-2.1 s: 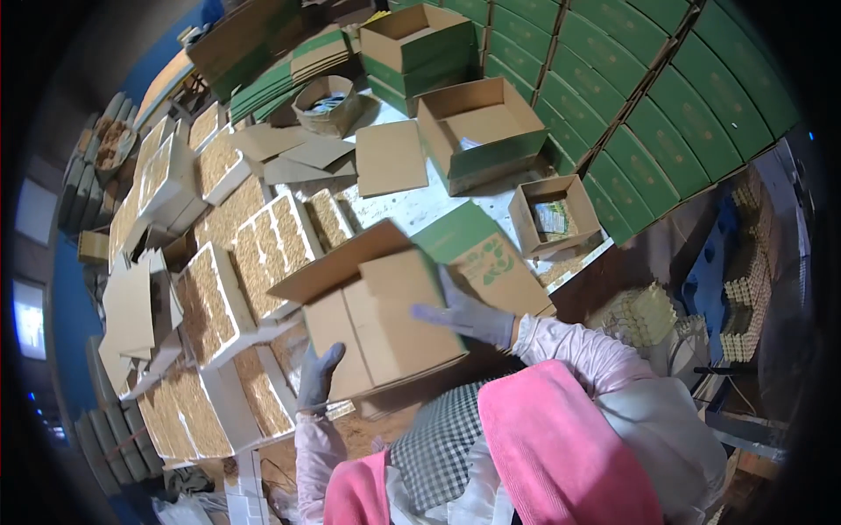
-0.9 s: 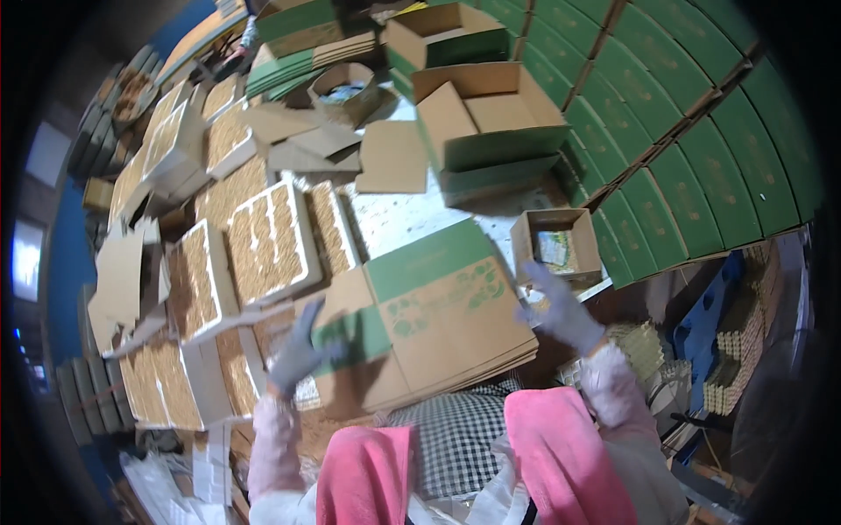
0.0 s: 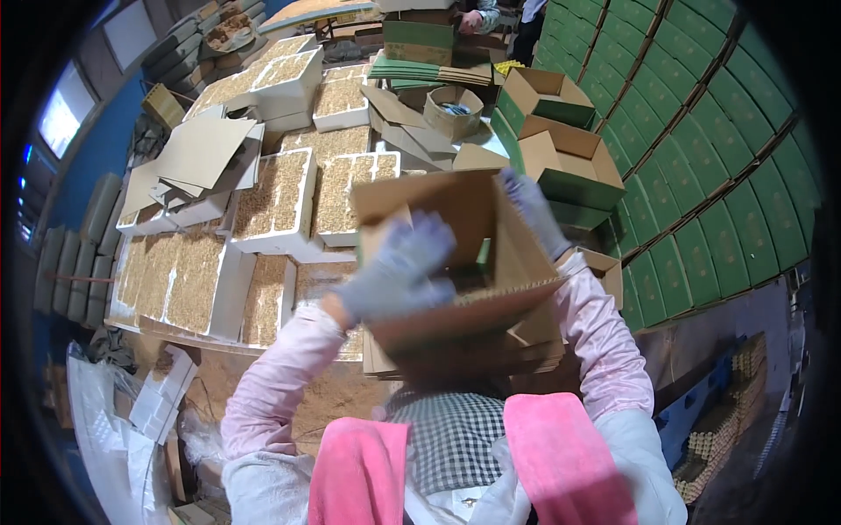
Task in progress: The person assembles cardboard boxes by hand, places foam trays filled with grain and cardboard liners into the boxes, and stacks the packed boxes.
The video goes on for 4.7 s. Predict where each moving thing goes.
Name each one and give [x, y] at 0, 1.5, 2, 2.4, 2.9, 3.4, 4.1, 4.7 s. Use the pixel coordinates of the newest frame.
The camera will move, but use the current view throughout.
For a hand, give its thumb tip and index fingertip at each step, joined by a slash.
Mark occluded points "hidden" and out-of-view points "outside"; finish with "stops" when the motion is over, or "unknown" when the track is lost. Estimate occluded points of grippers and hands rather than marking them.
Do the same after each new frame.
green and brown cardboard box: [453, 269] [378, 305] [393, 302] [391, 274] [431, 278] [451, 266] [451, 266] [439, 273]
white foam tray of grain: [355, 194] [355, 194] [388, 169] [481, 229] [449, 280] [458, 280] [458, 280] hidden
cardboard liner sheet: [204, 151] [204, 151] [204, 151] [204, 151] [204, 151] [203, 154] [402, 182] [431, 269]
left hand: [440, 298]/[444, 258] [315, 341]/[302, 307] [321, 338]/[303, 305] [359, 246]/[353, 226] [383, 255]/[386, 226] [190, 165]/[198, 144] [375, 201]/[384, 175] [496, 326]/[491, 308]
right hand: [502, 183]/[498, 174] [415, 220]/[417, 206] [429, 177]/[430, 172] [560, 184]/[534, 179] [491, 246]/[482, 236] [528, 222]/[524, 223] [574, 267]/[574, 261] [512, 260]/[523, 242]

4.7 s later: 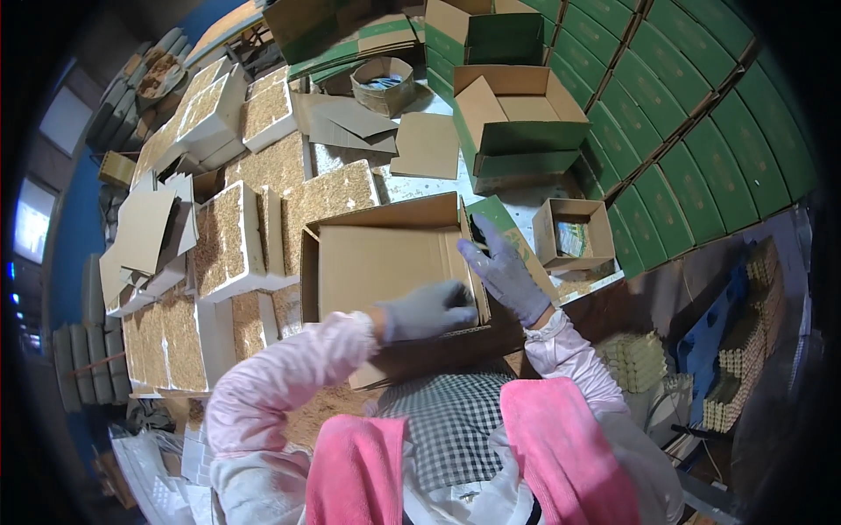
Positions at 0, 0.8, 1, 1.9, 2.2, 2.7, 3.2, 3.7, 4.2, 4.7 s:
green and brown cardboard box: [392, 276] [404, 275] [383, 229] [532, 89] stops
green and brown cardboard box: [493, 295] [493, 295] [493, 295] [493, 295] [436, 293] [376, 312] [360, 299] [358, 321] [358, 303] [350, 353]
white foam tray of grain: [331, 206] [331, 206] [331, 206] [331, 206] [331, 206] [331, 206] [331, 206] [331, 206] [331, 206] [338, 224]
left hand: [468, 314]/[462, 294] [367, 296]/[356, 271] [320, 268]/[313, 248] [450, 131]/[452, 127] [398, 399]/[376, 342] [309, 417]/[283, 372] [354, 359]/[334, 296] [322, 311]/[323, 289] [279, 366]/[285, 351] [271, 368]/[251, 344]
right hand: [469, 241]/[480, 215] [459, 283]/[477, 244] [440, 217]/[449, 202] [579, 153]/[589, 146] [520, 329]/[545, 275] [467, 343]/[475, 286] [347, 266]/[382, 188] [386, 288]/[387, 232] [288, 407]/[285, 362] [390, 217]/[402, 220]

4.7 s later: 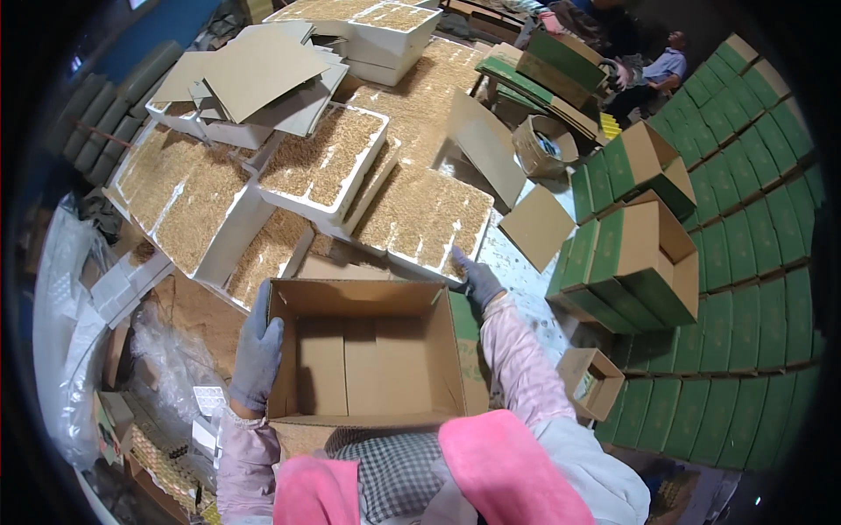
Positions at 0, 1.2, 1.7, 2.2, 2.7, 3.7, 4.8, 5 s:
green and brown cardboard box: [365, 352] [377, 385] [391, 373] [391, 323] [390, 316] [404, 318] stops
white foam tray of grain: [427, 220] [430, 316] [417, 320] [407, 322] stops
cardboard liner sheet: [536, 227] [536, 227] [536, 227] [536, 227] [528, 227] [502, 238] [399, 95] [365, 77]
cardboard liner sheet: hidden hidden hidden hidden hidden [532, 292] [611, 233] [601, 230]
left hand: [289, 317]/[281, 274] [352, 267]/[363, 230] [333, 267]/[340, 233] [306, 272]/[308, 234] [311, 274]/[315, 235] [472, 148]/[463, 152] [281, 67]/[290, 66] [341, 64]/[385, 38]
right hand: [477, 256]/[476, 262] [520, 257]/[511, 255] [462, 275]/[458, 254] [471, 253]/[476, 244] [529, 249]/[553, 253] [537, 332]/[546, 293] [605, 266]/[597, 260] [593, 259]/[583, 257]

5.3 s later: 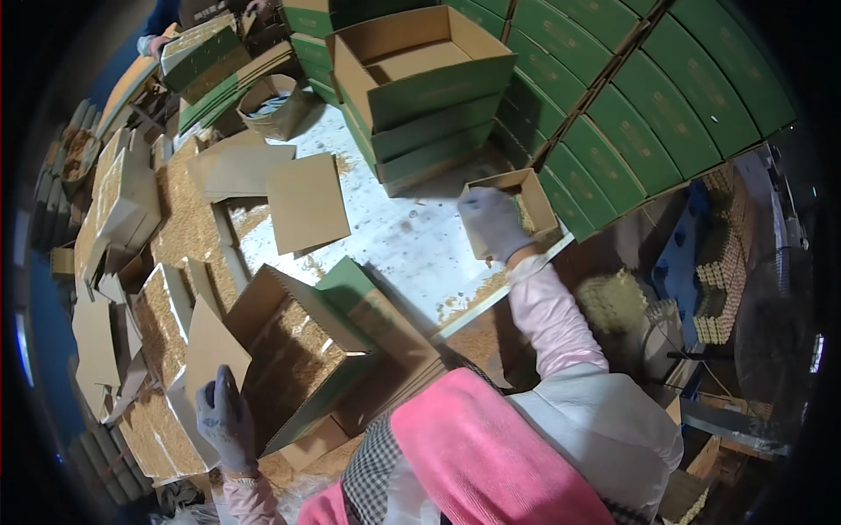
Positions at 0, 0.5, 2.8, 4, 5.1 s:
green and brown cardboard box: [300, 357] [300, 357] [239, 93] [439, 36] [439, 36]
green and brown cardboard box: [374, 344] [374, 344] [374, 344] [320, 369] [273, 379]
cardboard liner sheet: [214, 367] [222, 345] hidden hidden hidden
left hand: [232, 394]/[226, 368] [243, 387]/[225, 358] [199, 189]/[203, 171] [310, 458]/[271, 439] [306, 376]/[269, 340]
right hand: [458, 207]/[461, 202] [512, 215]/[518, 210] [508, 62]/[519, 56] [428, 387]/[420, 329] [305, 313]/[296, 271]

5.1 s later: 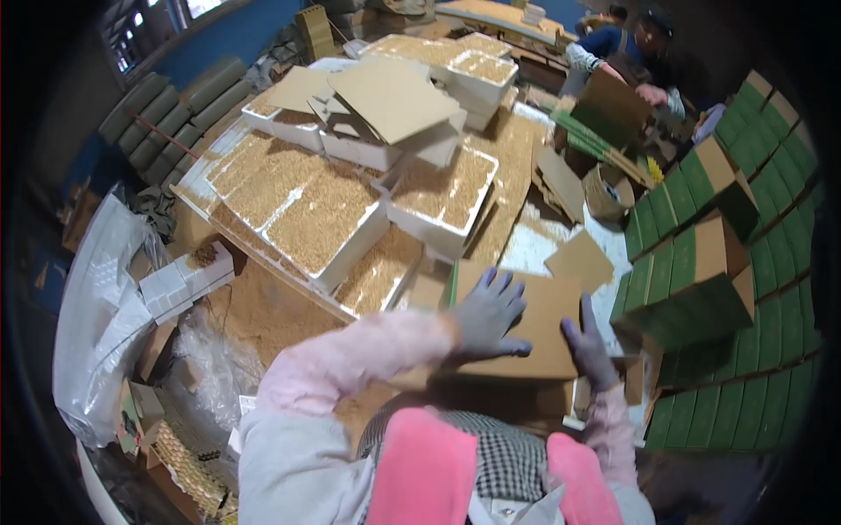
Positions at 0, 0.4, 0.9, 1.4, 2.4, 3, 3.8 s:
green and brown cardboard box: [515, 325] [508, 301] [503, 325] [502, 318] [459, 312] [492, 315] [459, 297]
white foam tray of grain: [328, 226] [328, 226] [328, 226] [302, 245] [475, 307] hidden hidden
cardboard liner sheet: [580, 260] [580, 260] [580, 260] [580, 260] [558, 263] [447, 260] [455, 301]
left hand: [523, 348]/[517, 300] [419, 303]/[427, 293] [293, 248]/[252, 256] [253, 264]/[262, 255] [413, 292]/[402, 268] [432, 228]/[414, 183] [387, 275]/[391, 256]
right hand: [569, 320]/[579, 295] [479, 318]/[492, 297] [571, 332]/[577, 310] [568, 305]/[563, 297] [537, 274]/[577, 280] [490, 328]/[485, 322] [591, 379]/[595, 380]

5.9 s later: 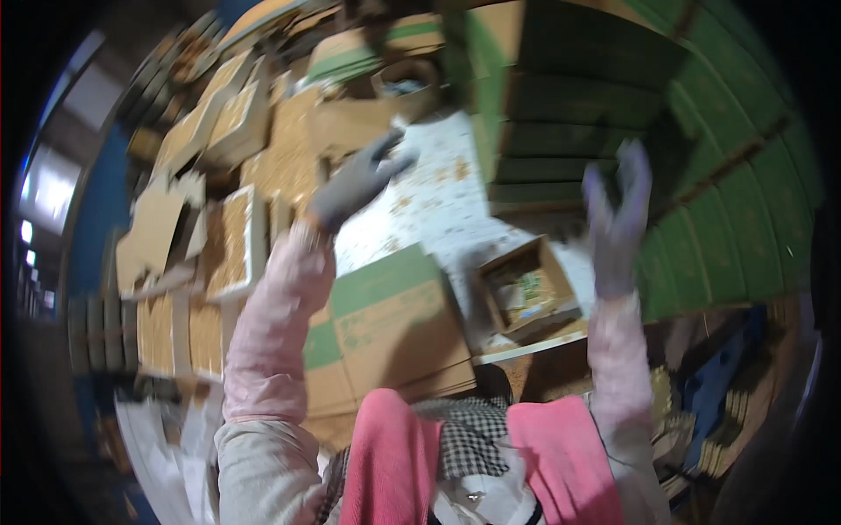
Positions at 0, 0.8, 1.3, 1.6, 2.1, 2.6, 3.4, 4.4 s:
green and brown cardboard box: [381, 328] [280, 383] [328, 362] [320, 350] [322, 330] [339, 347] [369, 361] [300, 329]
white foam tray of grain: [234, 243] [234, 243] [234, 243] [234, 243] [234, 243] [237, 252] [285, 291] [312, 332]
cardboard liner sheet: [155, 230] [155, 230] [155, 230] [155, 230] [155, 230] [155, 230] [155, 230] [137, 245]
left hand: [407, 186]/[402, 142] [247, 350]/[247, 325] [292, 338]/[261, 299] [299, 333]/[295, 319] [265, 360]/[269, 341] [223, 278]/[231, 299] [226, 319]/[257, 310] [159, 271]/[160, 262]
right hand: [588, 174]/[625, 152] [337, 261]/[345, 244] [361, 292]/[384, 251] [357, 312]/[348, 275] [289, 403]/[282, 369] [410, 307]/[407, 270] [400, 265]/[391, 257] [412, 287]/[418, 273]

